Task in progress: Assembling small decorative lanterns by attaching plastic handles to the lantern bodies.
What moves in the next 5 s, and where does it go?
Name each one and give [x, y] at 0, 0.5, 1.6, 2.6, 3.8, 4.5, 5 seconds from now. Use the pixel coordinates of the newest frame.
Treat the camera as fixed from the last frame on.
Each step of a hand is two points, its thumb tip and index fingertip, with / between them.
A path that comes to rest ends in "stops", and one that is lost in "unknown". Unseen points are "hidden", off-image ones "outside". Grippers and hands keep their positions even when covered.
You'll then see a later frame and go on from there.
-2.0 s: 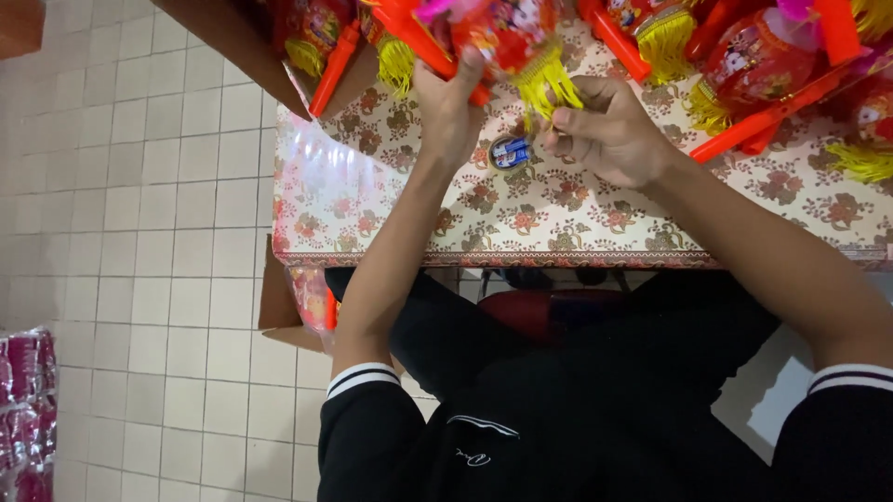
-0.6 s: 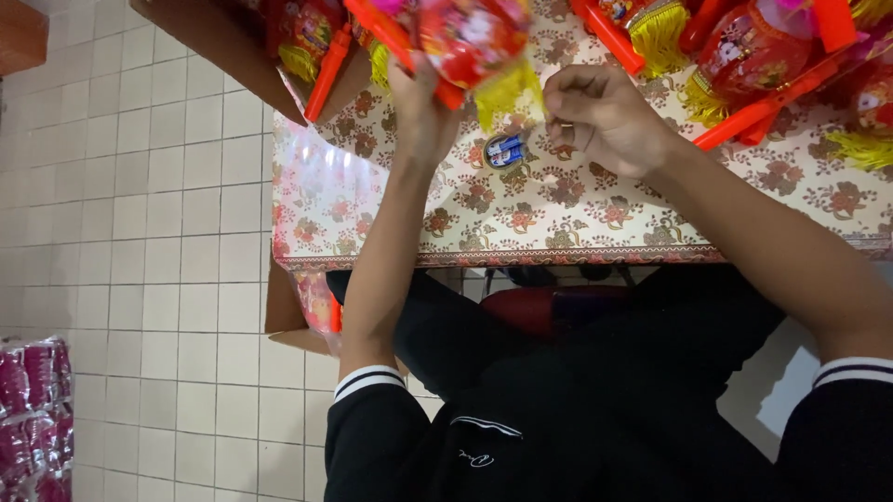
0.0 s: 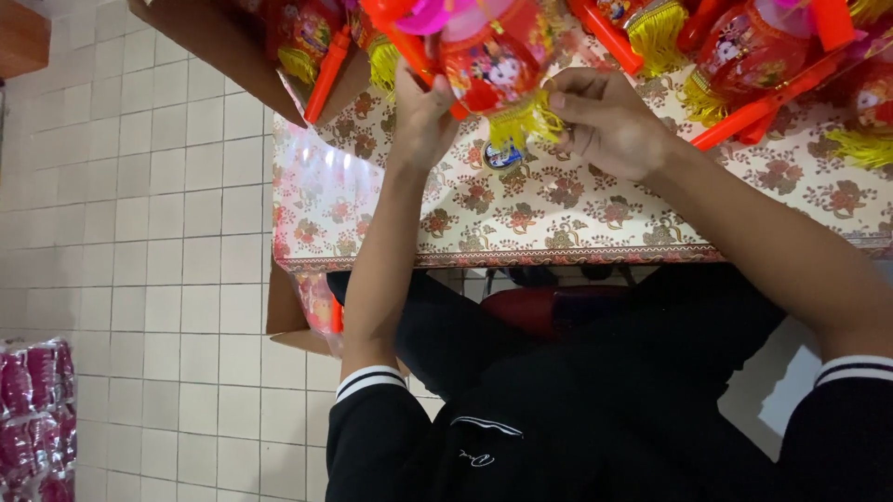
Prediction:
red lantern with pink top and yellow tassel: [494, 59] [527, 69] [504, 81] [513, 55] [509, 29] [530, 43] [519, 31]
left hand: [448, 82]/[467, 27] [520, 101]/[501, 37] [470, 105]/[478, 33] [489, 90]/[488, 39] [489, 67]/[463, 21] [518, 74]/[486, 25] [506, 65]/[470, 6]
right hand: [549, 106]/[545, 102] [568, 82]/[582, 50] [595, 61]/[578, 76] [570, 76]/[579, 5] [561, 77]/[570, 90] [579, 50]/[593, 12] [547, 76]/[570, 67]

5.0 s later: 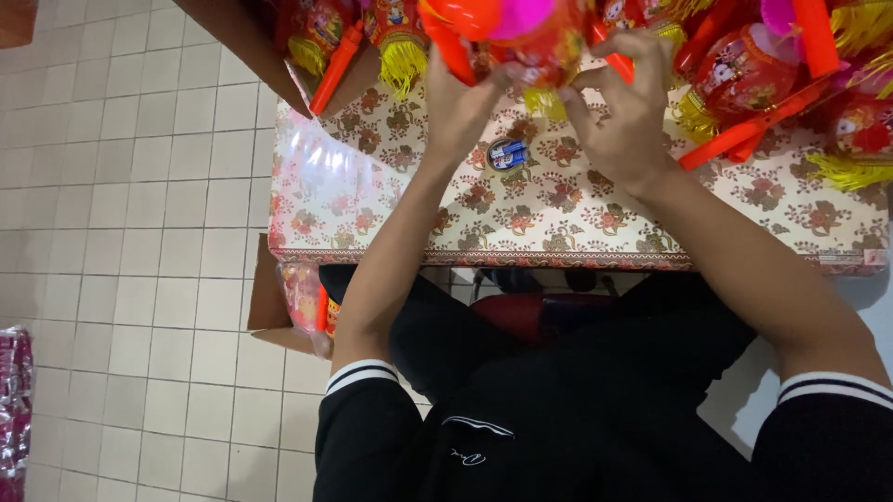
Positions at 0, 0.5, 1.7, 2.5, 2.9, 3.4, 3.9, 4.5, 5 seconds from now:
red lantern with pink top and yellow tassel: [536, 42] [559, 54] [571, 51] [678, 53] outside outside outside outside outside
left hand: [523, 72]/[490, 15] [547, 97]/[501, 12] [529, 93]/[515, 42] [559, 55]/[564, 17] [769, 97]/outside [842, 121]/[829, 18] [832, 96]/[832, 0] [788, 92]/[828, 4] [771, 122]/[801, 38]
right hand: [559, 86]/[580, 79] [575, 93]/[608, 43] [604, 61]/[613, 21] [636, 74]/[686, 27] outside outside outside [865, 129]/outside [870, 139]/outside

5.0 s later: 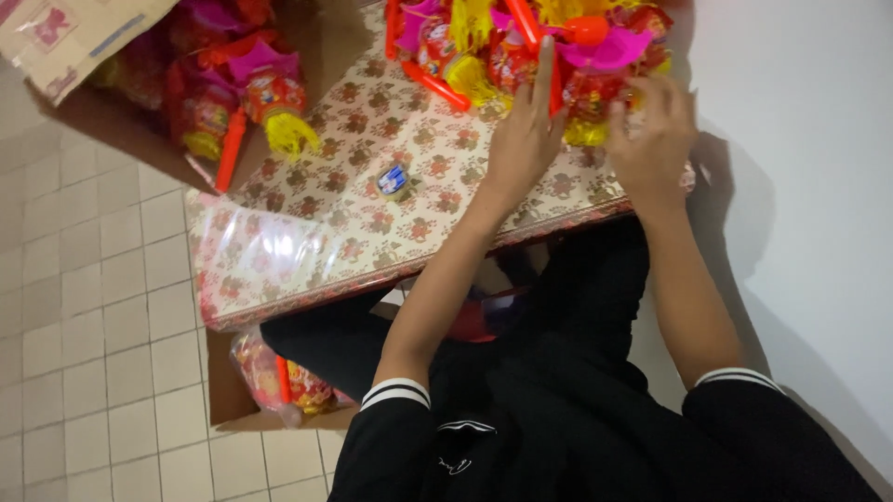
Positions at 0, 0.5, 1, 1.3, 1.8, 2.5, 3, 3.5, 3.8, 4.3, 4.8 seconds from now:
red lantern with pink top and yellow tassel: [274, 91] [274, 91] [342, 45] [372, 61] [403, 64] [375, 91] [360, 69] stops
orange-red plastic lantern handle: [230, 152] [230, 152] [230, 152] [263, 103] [289, 130] [311, 142] [324, 154] [341, 147] [345, 146] [339, 139] [345, 148]
left hand: [564, 109]/[542, 49] [400, 80]/[394, 91] [383, 80]/[339, 46] [423, 101]/[379, 60] [368, 115]/[341, 87] [346, 148]/[346, 134] [352, 165]/[344, 168] [374, 150]/[369, 138] [376, 152]/[368, 151] [371, 141]/[363, 131] [376, 161]/[364, 138]
right hand: [621, 103]/[634, 81] [475, 118]/[484, 115] [421, 121]/[421, 97] [387, 76]/[404, 39] [411, 63]/[416, 29] [381, 122]/[368, 68] [389, 102]/[376, 84] [379, 154]/[374, 129] [378, 150]/[380, 135] [379, 148]/[384, 125] [388, 153]/[382, 129]

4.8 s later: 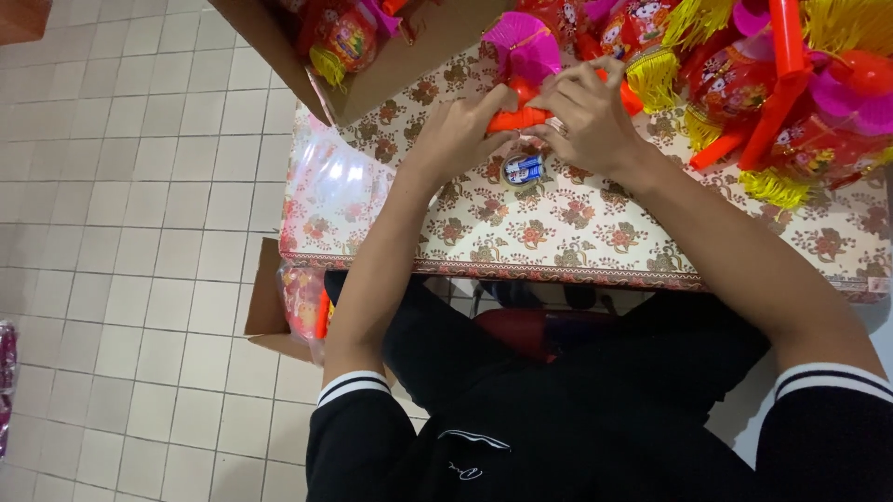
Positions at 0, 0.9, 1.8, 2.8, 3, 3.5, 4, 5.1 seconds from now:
orange-red plastic lantern handle: [511, 121] [516, 115] [508, 126] [509, 128] [507, 112] [493, 106] [489, 104] [500, 124]
small orange-red handle cap: hidden hidden hidden hidden [536, 117] [537, 138] [555, 152] [555, 152]
blue and white battery: [522, 165] [522, 165] [522, 165] [522, 165] [522, 165] [522, 165] [523, 165] [535, 120]
left hand: [512, 136]/[511, 108] [519, 118]/[512, 107] [524, 136]/[508, 120] [517, 117]/[512, 130] [516, 116]/[517, 115] [503, 122]/[516, 99] [505, 122]/[511, 100] [515, 142]/[526, 110]
right hand: [525, 130]/[531, 103] [535, 122]/[540, 103] [529, 126]/[536, 113] [535, 111]/[543, 119] [533, 118]/[532, 103] [548, 154]/[520, 110] [548, 190]/[519, 157] [527, 134]/[531, 109]

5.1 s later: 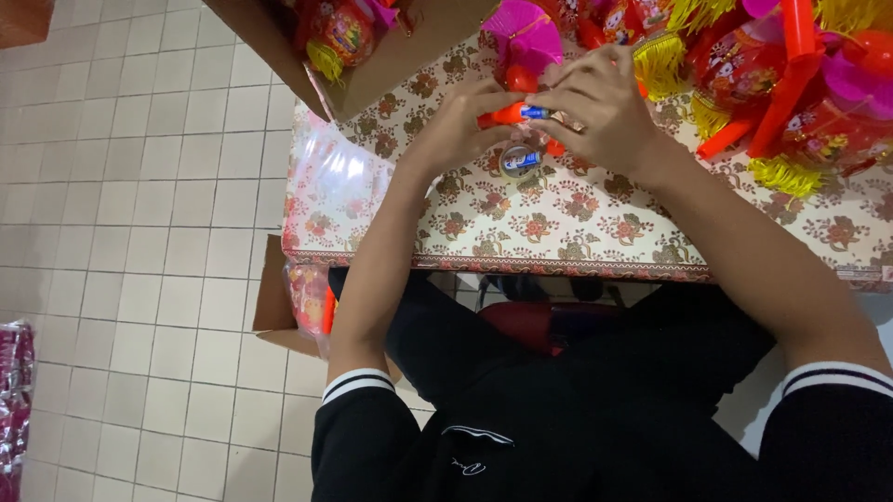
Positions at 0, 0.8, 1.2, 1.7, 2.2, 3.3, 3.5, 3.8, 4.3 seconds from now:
orange-red plastic lantern handle: [500, 116] [499, 107] [499, 112] [498, 104] [499, 109] [511, 128] [514, 119] [514, 104] [511, 103]
small orange-red handle cap: [555, 146] [555, 146] [555, 146] [559, 144] [550, 101] [538, 121] [546, 110] [551, 97] [553, 93]
blue and white battery: [522, 162] [525, 146] [534, 108] [519, 97] [525, 102] hidden hidden hidden hidden
left hand: [516, 134]/[526, 101] [510, 125]/[523, 89] [513, 131]/[525, 94] [511, 122]/[519, 87] [520, 116]/[524, 102] [531, 136]/[526, 144] [529, 129]/[532, 116] [518, 118]/[525, 91] [515, 108]/[507, 113]
right hand: [528, 125]/[531, 99] [539, 154]/[536, 128] [545, 119]/[545, 97] [575, 150]/[547, 141] [554, 115]/[544, 84] [534, 121]/[530, 115] [535, 120]/[534, 104] [537, 109]/[541, 87] [542, 101]/[545, 80]

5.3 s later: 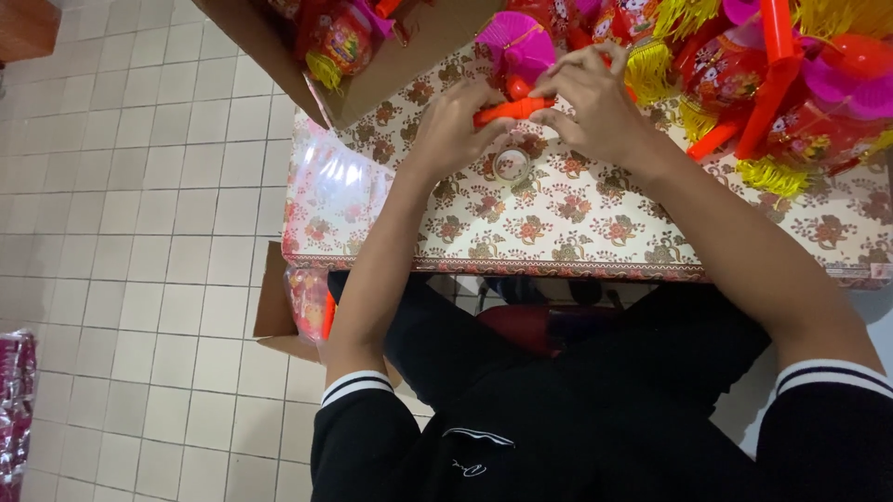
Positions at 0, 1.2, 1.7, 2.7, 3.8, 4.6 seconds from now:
red lantern with pink top and yellow tassel: [533, 25] [544, 38] [514, 112] [576, 67] [573, 73] [559, 64]
orange-red plastic lantern handle: [502, 113] [461, 55] [411, 35] [463, 56] [455, 46] [459, 87]
left hand: [513, 119]/[505, 113] [456, 72]/[455, 49] [419, 56]/[432, 46] [454, 63]/[475, 54] [448, 61]/[470, 66] [459, 99]/[455, 112]
right hand: [532, 116]/[533, 91] [593, 63]/[577, 41] [505, 161]/[510, 65] [623, 39]/[572, 42] [619, 48]/[598, 44] [529, 102]/[577, 26]

